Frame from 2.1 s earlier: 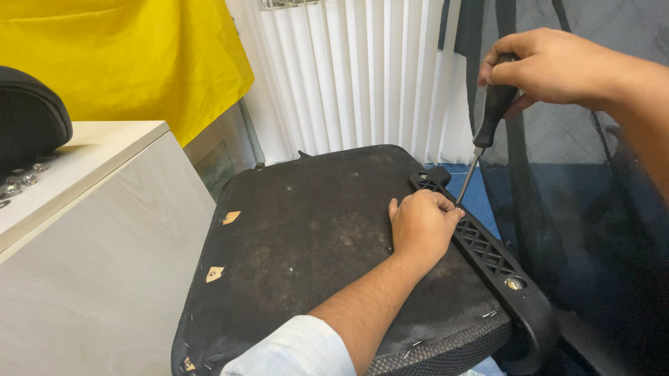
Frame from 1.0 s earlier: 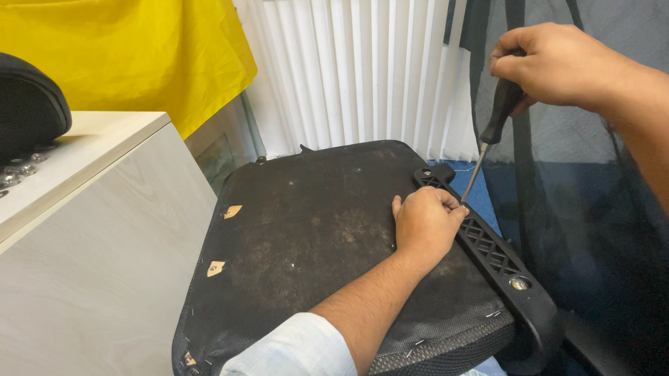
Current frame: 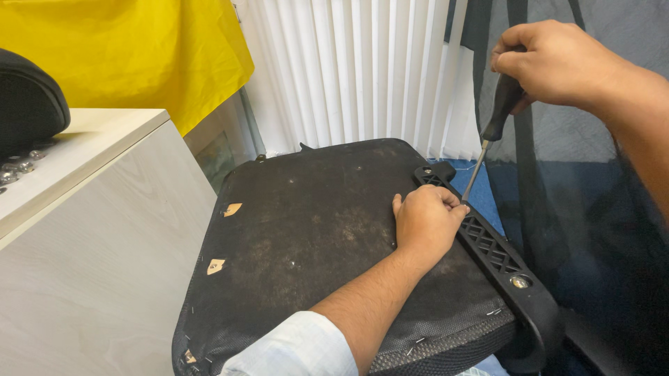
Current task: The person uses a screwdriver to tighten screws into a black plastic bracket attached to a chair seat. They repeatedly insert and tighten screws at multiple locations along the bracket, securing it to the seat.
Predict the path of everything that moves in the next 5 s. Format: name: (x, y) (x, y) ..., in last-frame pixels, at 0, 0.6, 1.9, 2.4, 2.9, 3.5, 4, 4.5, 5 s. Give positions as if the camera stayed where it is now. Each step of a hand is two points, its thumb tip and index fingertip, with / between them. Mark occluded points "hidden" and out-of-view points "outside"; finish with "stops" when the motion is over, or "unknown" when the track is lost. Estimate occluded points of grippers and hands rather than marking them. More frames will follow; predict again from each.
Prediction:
black-handled screwdriver: (494, 126) (479, 127) (484, 129) stops
right hand: (501, 63)/(505, 56) (477, 79)/(484, 65) (480, 61)/(466, 53) (481, 66)/(469, 57) (492, 66)/(477, 49) (475, 77)/(469, 59) (486, 72)/(478, 51) (487, 73)/(469, 61) (482, 70)/(471, 57)

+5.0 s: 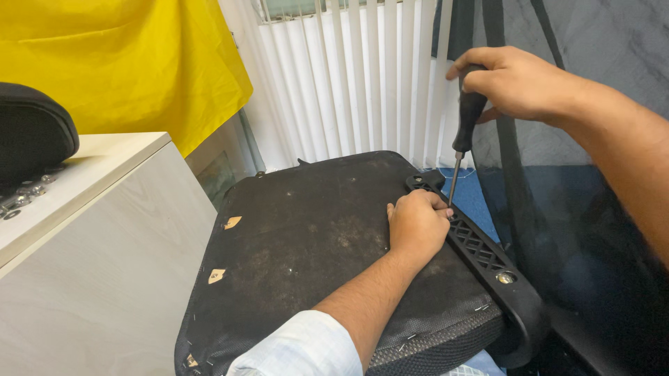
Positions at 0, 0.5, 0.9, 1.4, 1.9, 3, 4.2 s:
right hand: (457, 81)/(448, 70) (465, 78)/(468, 76) (457, 84)/(476, 79) (451, 89)/(469, 77) (447, 87)/(460, 77) (469, 82)/(482, 80) (462, 90)/(472, 83)

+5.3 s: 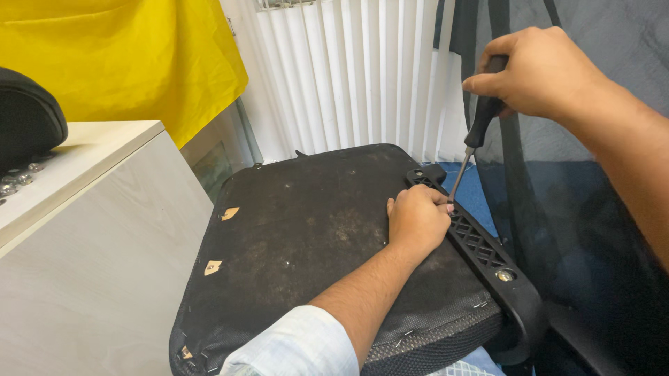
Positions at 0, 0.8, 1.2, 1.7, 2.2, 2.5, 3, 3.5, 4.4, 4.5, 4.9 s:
black-handled screwdriver: (478, 132) (459, 128) (476, 126) (477, 129) (466, 135) (465, 130) (469, 128) (469, 128) (477, 131) (477, 130) (467, 132)
left hand: (451, 205)/(449, 208) (458, 203)/(452, 207) (453, 204)/(451, 197) (453, 206)/(451, 204) (453, 208)/(454, 204) (457, 209)/(446, 210) (450, 205)/(450, 203) (460, 210)/(449, 210) (463, 211)/(452, 206) (458, 207)/(453, 207) (454, 207)/(453, 206)
right hand: (475, 84)/(490, 81) (446, 71)/(453, 58) (468, 73)/(482, 45) (475, 71)/(496, 61) (455, 76)/(484, 68) (458, 64)/(459, 62) (459, 74)/(465, 64) (463, 83)/(464, 64) (474, 69)/(478, 71) (472, 72)/(475, 75) (462, 74)/(472, 39)

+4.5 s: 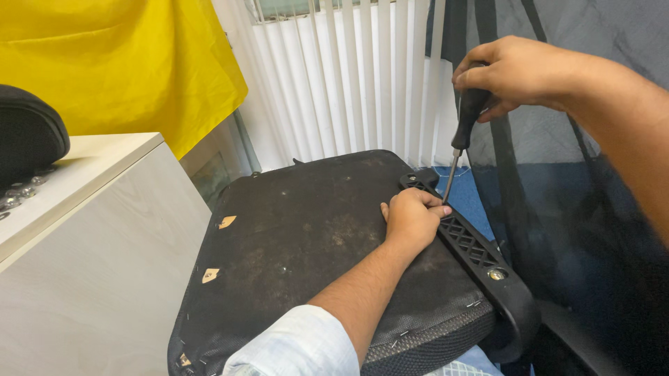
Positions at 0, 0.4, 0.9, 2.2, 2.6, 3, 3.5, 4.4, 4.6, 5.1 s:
black-handled screwdriver: (463, 134) (454, 136) (472, 136) (453, 135) (444, 134) (451, 132) (473, 115) (488, 217) (485, 224) (491, 215)
silver screw: (443, 206) (445, 209) (441, 208) (440, 209) (443, 209) (444, 205) (443, 206) (434, 192) (432, 200) (443, 200)
left hand: (448, 209)/(444, 209) (445, 209)/(444, 208) (439, 208)/(445, 208) (443, 208)/(438, 211) (441, 207)/(441, 205) (449, 210)/(441, 208) (443, 207)/(444, 204) (431, 185)/(430, 199) (433, 186)/(429, 200) (422, 184)/(408, 171)
right hand: (456, 79)/(459, 83) (447, 81)/(455, 49) (463, 89)/(478, 82) (435, 87)/(450, 77) (424, 85)/(442, 66) (441, 77)/(440, 50) (468, 54)/(474, 42) (429, 186)/(427, 187) (427, 196)/(429, 194) (438, 190)/(438, 189)

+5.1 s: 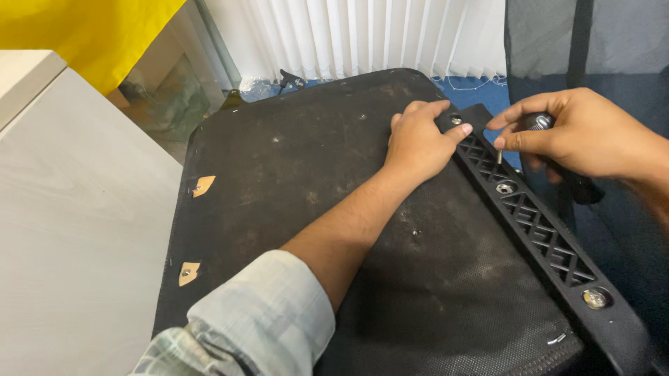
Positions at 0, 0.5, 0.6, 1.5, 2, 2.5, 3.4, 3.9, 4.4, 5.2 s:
black-handled screwdriver: (575, 182) (572, 190) (571, 195) (556, 167) (559, 168) (553, 171) (566, 204) (549, 181) (542, 179) (530, 176)
silver screw: (500, 155) (509, 167) (508, 178) (514, 203) (525, 198) (502, 202) (494, 182) (488, 167) hidden hidden
left hand: (469, 127)/(445, 103) (486, 120)/(454, 103) (488, 123)/(455, 102) (478, 126)/(454, 109) (478, 122)/(452, 106) (483, 139)/(477, 109) (498, 176)/(496, 178) (485, 163)/(486, 157) (497, 167)/(509, 171) (488, 174)/(488, 173)
right hand: (496, 140)/(493, 136) (517, 156)/(515, 155) (515, 165)/(513, 163) (524, 192)/(524, 179) (537, 201)/(532, 181) (513, 197)/(512, 188) (518, 180)/(525, 193) (505, 156)/(514, 172) (523, 153)/(528, 165) (483, 153)/(493, 166)

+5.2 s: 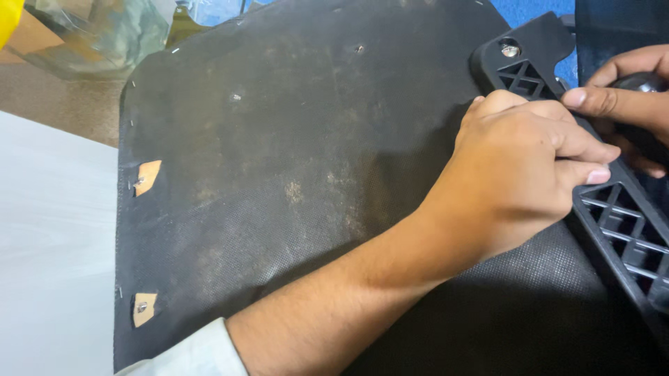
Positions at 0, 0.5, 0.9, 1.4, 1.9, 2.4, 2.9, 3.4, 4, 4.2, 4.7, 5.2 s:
black-handled screwdriver: (646, 138) outside outside outside outside outside outside outside outside outside outside outside
silver screw: hidden (604, 169) (604, 177) (613, 176) (609, 174) (613, 176) (619, 186) (611, 180) (616, 181) (618, 184) (625, 180) (636, 190)
left hand: (608, 167)/(605, 163) (611, 186)/(598, 179) (608, 192)/(599, 174) (610, 192)/(606, 162) (616, 190)/(608, 158) (611, 192)/(608, 161) (612, 194)/(618, 169) (630, 189)/(601, 176) (620, 188)/(607, 167) (624, 179)/(606, 172) (637, 186)/(619, 176) (624, 193)/(620, 179)
right hand: (571, 101)/(580, 118) (614, 72)/(616, 87) outside outside unknown

